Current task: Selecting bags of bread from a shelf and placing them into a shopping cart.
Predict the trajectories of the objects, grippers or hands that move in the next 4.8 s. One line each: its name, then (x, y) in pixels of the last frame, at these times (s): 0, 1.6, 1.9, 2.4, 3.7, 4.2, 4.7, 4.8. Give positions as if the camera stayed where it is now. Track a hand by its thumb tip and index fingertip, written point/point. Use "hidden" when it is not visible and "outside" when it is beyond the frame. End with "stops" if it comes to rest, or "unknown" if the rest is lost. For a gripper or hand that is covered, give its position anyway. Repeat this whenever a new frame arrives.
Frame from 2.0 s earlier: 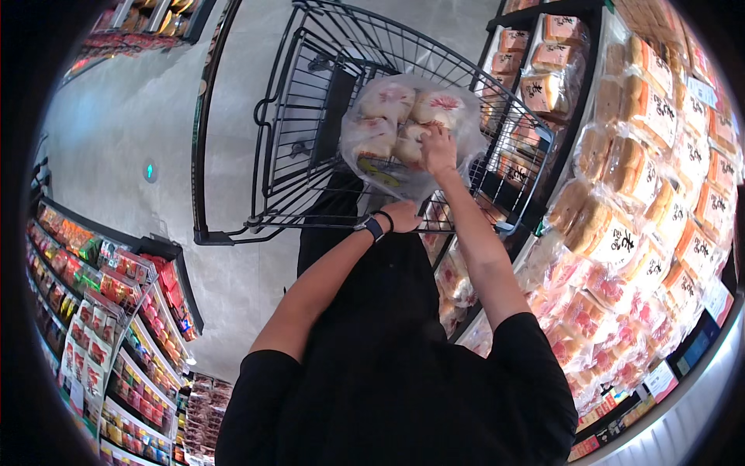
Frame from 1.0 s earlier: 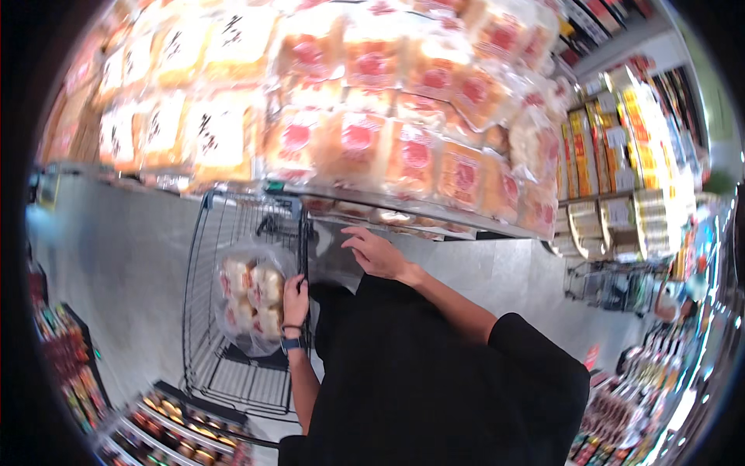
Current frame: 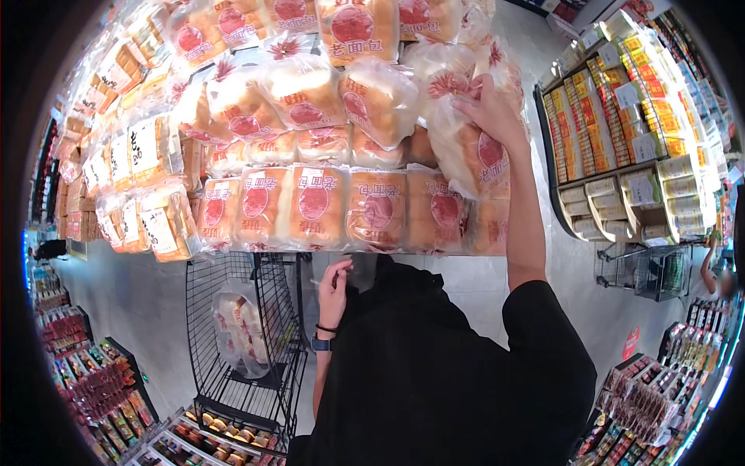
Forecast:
bread loaf in clear bag with red label: (470, 142) (353, 207) (298, 250) (209, 307) (259, 273) (242, 294) (243, 287) (243, 287)
left hand: (344, 270)/(350, 264) (301, 245)/(323, 218) (247, 288)/(258, 261) (250, 299)/(248, 294) (255, 268)/(243, 266) (270, 277)/(259, 271) (268, 303)/(256, 297) (268, 308)/(255, 302)
right hand: (455, 102)/(473, 86) (339, 171)/(341, 140) (262, 278)/(237, 229) (174, 319)/(168, 305) (242, 292)/(241, 284) (222, 309)/(219, 302) unknown

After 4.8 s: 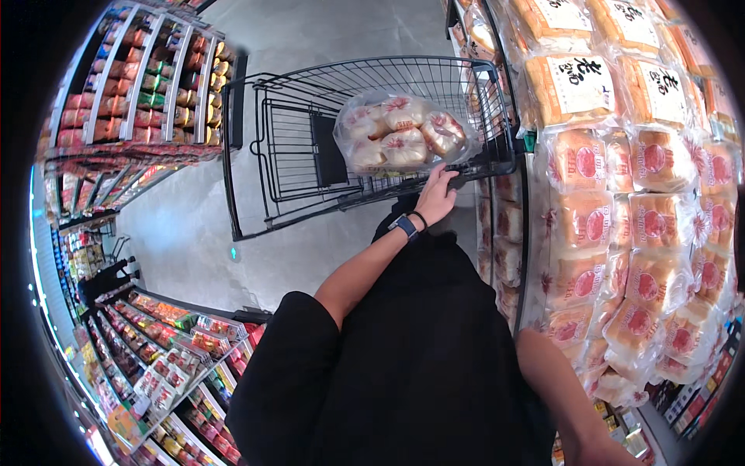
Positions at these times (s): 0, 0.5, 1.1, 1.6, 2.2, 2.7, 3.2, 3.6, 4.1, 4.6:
bread loaf in clear bag with red label: (404, 148) (404, 148) (404, 148) (404, 148) (400, 147) (401, 148) (424, 141) (489, 184) (556, 225) (627, 180)
left hand: (448, 191)/(451, 172) (404, 182)/(405, 169) (371, 162)/(360, 152) (358, 161)/(344, 155) (366, 169)/(362, 163) (364, 165)/(372, 163) (380, 130)/(400, 132) (427, 140)/(458, 150) (501, 174)/(527, 192) (585, 154)/(601, 181)
right hand: outside (587, 419)/(606, 420) (388, 169)/(385, 164) (367, 159)/(360, 144) (403, 160)/(402, 141) (412, 156)/(412, 148) (454, 146)/(457, 148) (554, 211)/(569, 203) (599, 272)/(616, 265) (671, 178)/(667, 166)

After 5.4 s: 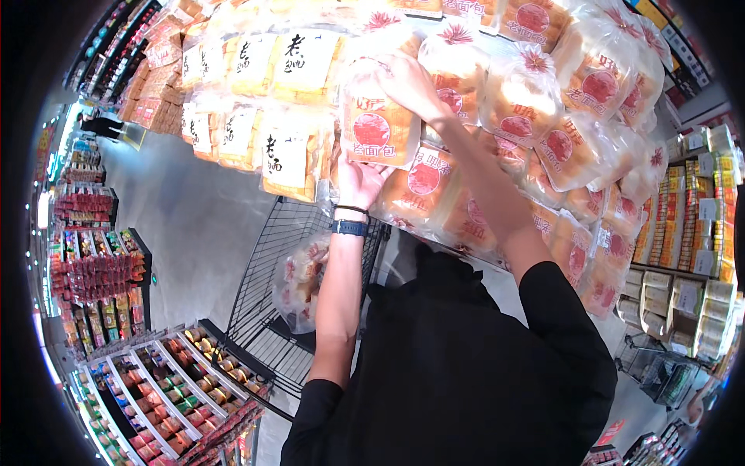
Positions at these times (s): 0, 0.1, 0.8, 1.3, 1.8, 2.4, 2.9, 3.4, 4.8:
bread loaf in clear bag with red label: (315, 311) (315, 311) (315, 311) (315, 311) (315, 311) (317, 308) (310, 294) (344, 278) (450, 126)
right hand: (379, 69)/(374, 56) (379, 67)/(375, 55) (404, 80)/(406, 62) (336, 282)/(329, 279) (327, 302)/(321, 298) (326, 304)/(324, 300) (320, 284)/(322, 278) (384, 249)/(383, 252) (460, 86)/(458, 76)

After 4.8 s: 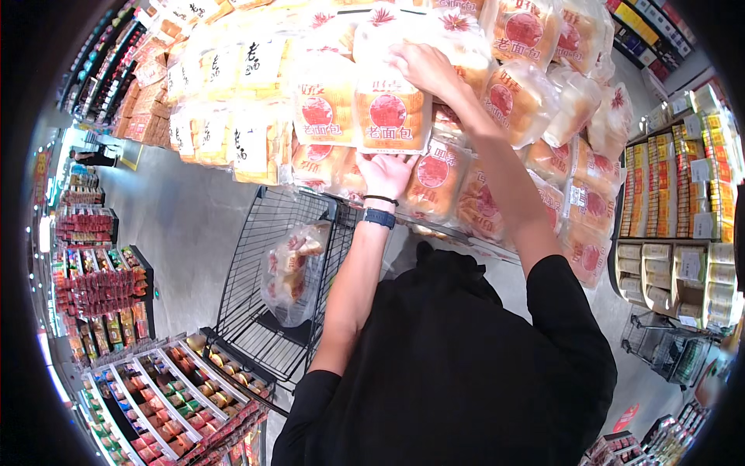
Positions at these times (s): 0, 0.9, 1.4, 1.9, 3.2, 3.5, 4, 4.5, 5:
bread loaf in clear bag with red label: (307, 241) (307, 241) (307, 241) (307, 241) (305, 238) (306, 239) (317, 237) (277, 276) (263, 287)
right hand: (393, 60)/(394, 53) (403, 57)/(406, 47) (405, 57)/(407, 49) (404, 59)/(404, 46) (314, 247)/(311, 236) (316, 243)/(307, 225) (316, 233)/(319, 223) (282, 261)/(278, 251) (254, 250)/(256, 235)

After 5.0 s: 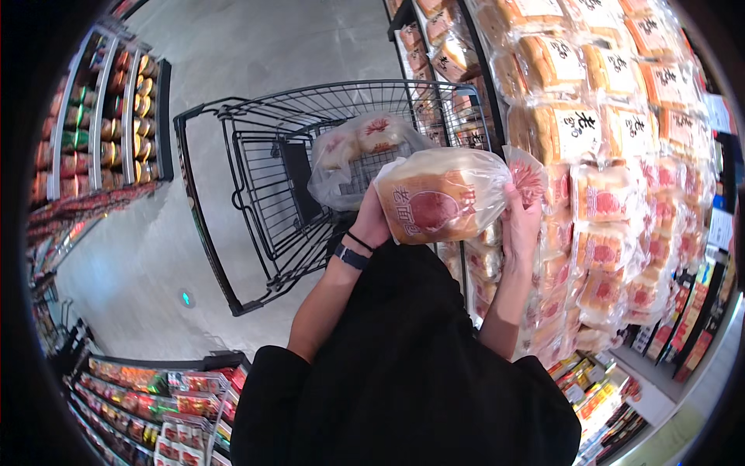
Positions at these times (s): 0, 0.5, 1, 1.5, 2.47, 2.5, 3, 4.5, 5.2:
bread loaf in clear bag with red label: (445, 196) (494, 238) (546, 287) (587, 308) (599, 290) stops
left hand: (387, 168)/(413, 165) (441, 206)/(470, 210) (501, 256)/(512, 256) (568, 284)/(572, 290) (567, 272)/(564, 282) (567, 272)/(564, 282) (565, 277)/(563, 284) (379, 210)/(396, 200) (359, 230)/(375, 223)
right hand: (508, 185)/(512, 172) (563, 234)/(569, 217) (581, 293)/(579, 280) (602, 309)/(606, 299) (596, 302)/(611, 302) (594, 302)/(608, 301) (586, 303)/(601, 303) (418, 181)/(417, 160) (385, 149)/(385, 141)

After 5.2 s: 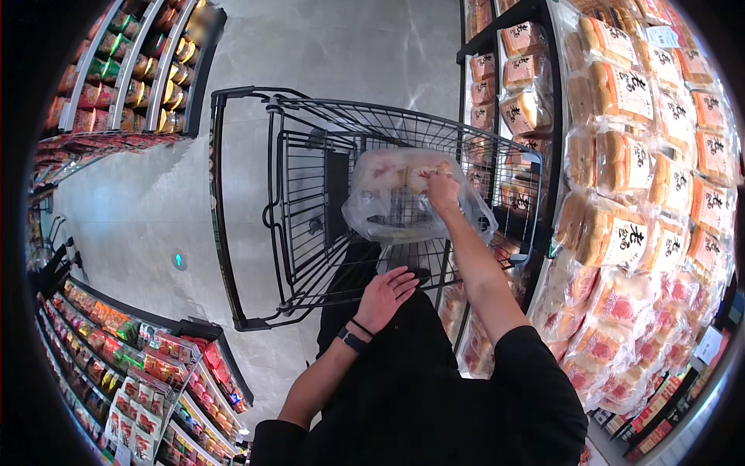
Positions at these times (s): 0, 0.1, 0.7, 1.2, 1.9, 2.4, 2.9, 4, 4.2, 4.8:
bread loaf in clear bag with red label: (427, 177) (427, 181) (455, 270) (515, 365) (556, 409) (562, 392) (564, 403) stops
left hand: (388, 273)/(405, 269) (388, 272)/(407, 268) (391, 240)/(405, 239) (491, 319)/(499, 326) (547, 387)/(544, 393) (552, 372)/(548, 379) (546, 377)/(536, 384) (541, 379)/(535, 384) (544, 379)/(539, 386) (517, 360)/(521, 363)
right hand: (429, 186)/(432, 177) (431, 190)/(434, 183) (494, 290)/(489, 279) (538, 391)/(537, 376) (579, 415)/(581, 407) (585, 396)/(588, 390) (556, 413)/(563, 416) (539, 404)/(551, 410) (544, 408)/(552, 413) (544, 399)/(547, 397)

